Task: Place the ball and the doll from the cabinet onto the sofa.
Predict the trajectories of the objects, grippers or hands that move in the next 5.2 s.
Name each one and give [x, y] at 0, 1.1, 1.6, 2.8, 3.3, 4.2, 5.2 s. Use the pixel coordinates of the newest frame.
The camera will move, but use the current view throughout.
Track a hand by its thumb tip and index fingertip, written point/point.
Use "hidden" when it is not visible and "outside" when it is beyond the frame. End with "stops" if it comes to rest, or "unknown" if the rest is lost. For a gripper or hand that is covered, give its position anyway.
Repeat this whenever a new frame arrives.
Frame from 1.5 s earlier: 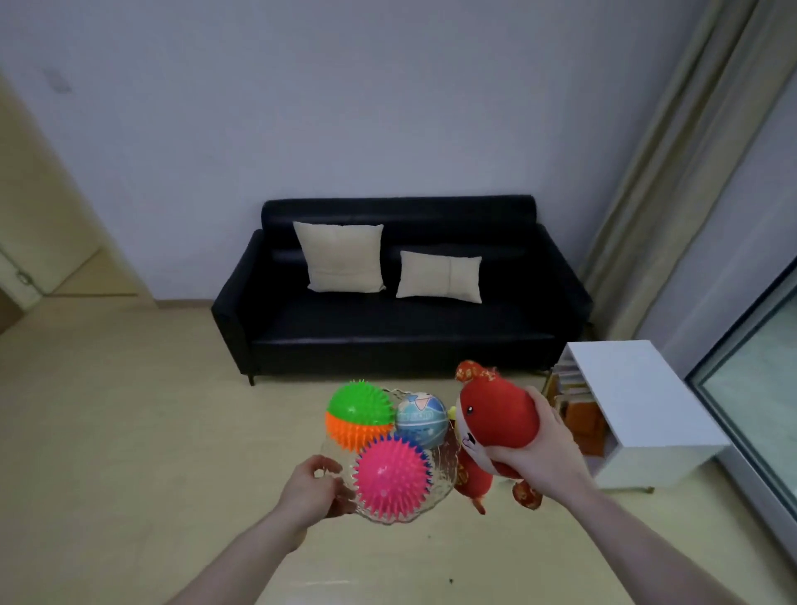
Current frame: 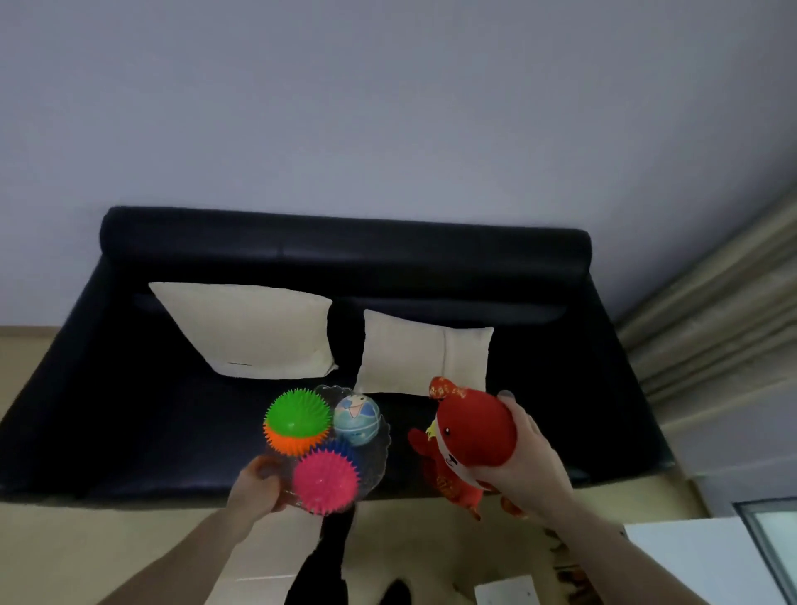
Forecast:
glass bowl of colorful balls: [327, 449] [336, 431] [339, 407] [339, 407] [339, 407] [339, 407] hidden
red plush dog: [467, 443] [405, 389] [422, 394] [519, 347] [531, 338] [531, 338] hidden
left hand: [273, 489]/[282, 478] [301, 437]/[302, 438] [310, 405]/[311, 398] [443, 365]/[444, 359] [448, 351]/[450, 341] [524, 486]/[554, 460] unknown
right hand: [453, 468]/[499, 392] [392, 395]/[423, 363] [409, 400]/[440, 370] [535, 358]/[534, 323] [519, 371]/[523, 347] outside/[615, 571] unknown

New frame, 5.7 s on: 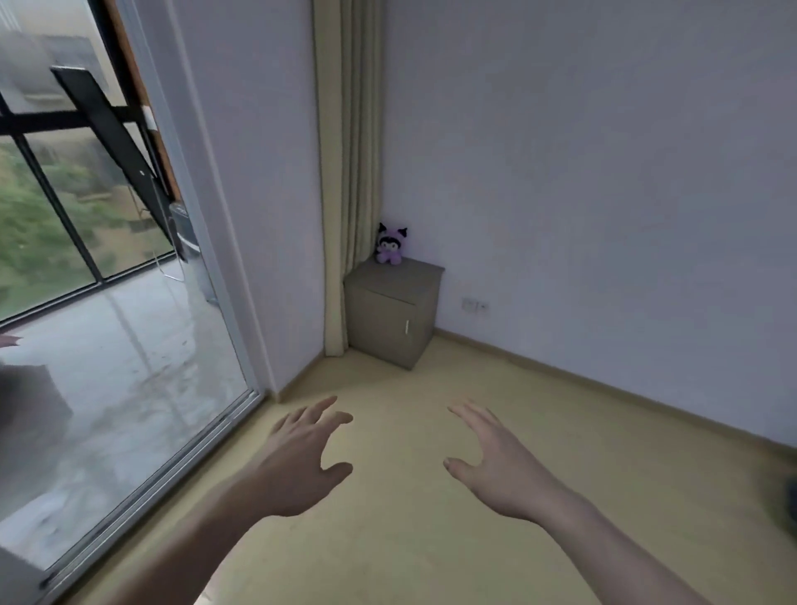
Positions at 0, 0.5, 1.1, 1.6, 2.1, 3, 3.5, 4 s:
purple plush doll: [390, 246] [390, 246] [390, 246] [390, 246] [390, 246] [396, 247] [402, 251] [410, 242]
left hand: [352, 460]/[354, 411] [394, 293]/[384, 269] [377, 238]/[372, 230] [404, 213]/[401, 205] [401, 208]/[397, 206] [399, 235]/[387, 237] [403, 233]/[392, 243] [407, 229]/[399, 229]
right hand: [446, 456]/[448, 400] [436, 296]/[432, 268] [422, 241]/[424, 225] [442, 207]/[444, 197] [436, 194]/[437, 186] [424, 205]/[424, 203] [430, 213]/[429, 214] [427, 215]/[416, 217]

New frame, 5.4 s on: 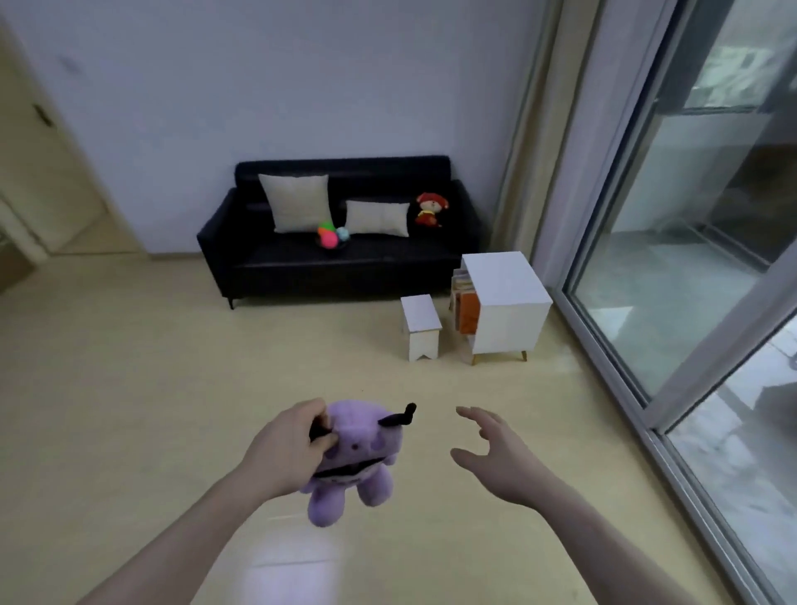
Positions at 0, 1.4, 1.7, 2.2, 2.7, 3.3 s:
purple plush doll: [354, 457] [258, 203] [246, 194] [244, 175] [245, 176] [237, 200]
left hand: [327, 437]/[315, 435] [242, 190]/[236, 189] [230, 180]/[226, 179] [231, 165]/[227, 163] [235, 168]/[231, 167] [230, 192]/[228, 195]
right hand: [454, 447]/[456, 404] [307, 199]/[310, 189] [292, 183]/[292, 174] [282, 163]/[286, 158] [282, 151]/[285, 150] [258, 160]/[263, 161]

